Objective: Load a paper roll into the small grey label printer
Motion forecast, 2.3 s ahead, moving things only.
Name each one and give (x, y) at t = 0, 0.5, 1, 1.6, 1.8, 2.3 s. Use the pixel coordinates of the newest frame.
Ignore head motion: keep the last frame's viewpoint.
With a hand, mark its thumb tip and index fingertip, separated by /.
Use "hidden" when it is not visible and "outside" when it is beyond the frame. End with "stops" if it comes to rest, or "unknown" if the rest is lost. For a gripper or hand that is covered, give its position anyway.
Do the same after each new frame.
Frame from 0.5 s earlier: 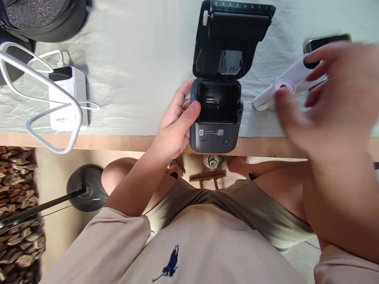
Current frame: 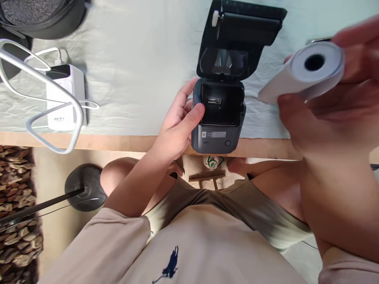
small white paper roll: (301, 74) (218, 100) (218, 107) (223, 114) (219, 118) (223, 123)
left hand: (203, 95)/(201, 81) (201, 103)/(202, 83) (196, 109)/(199, 82) (200, 111)/(205, 82) (204, 114)/(203, 80) (218, 148)/(193, 68)
right hand: (264, 114)/(303, 39) (224, 108)/(225, 117) (232, 99)/(227, 115) (238, 123)/(230, 122) (218, 158)/(218, 151) (266, 114)/(294, 34)

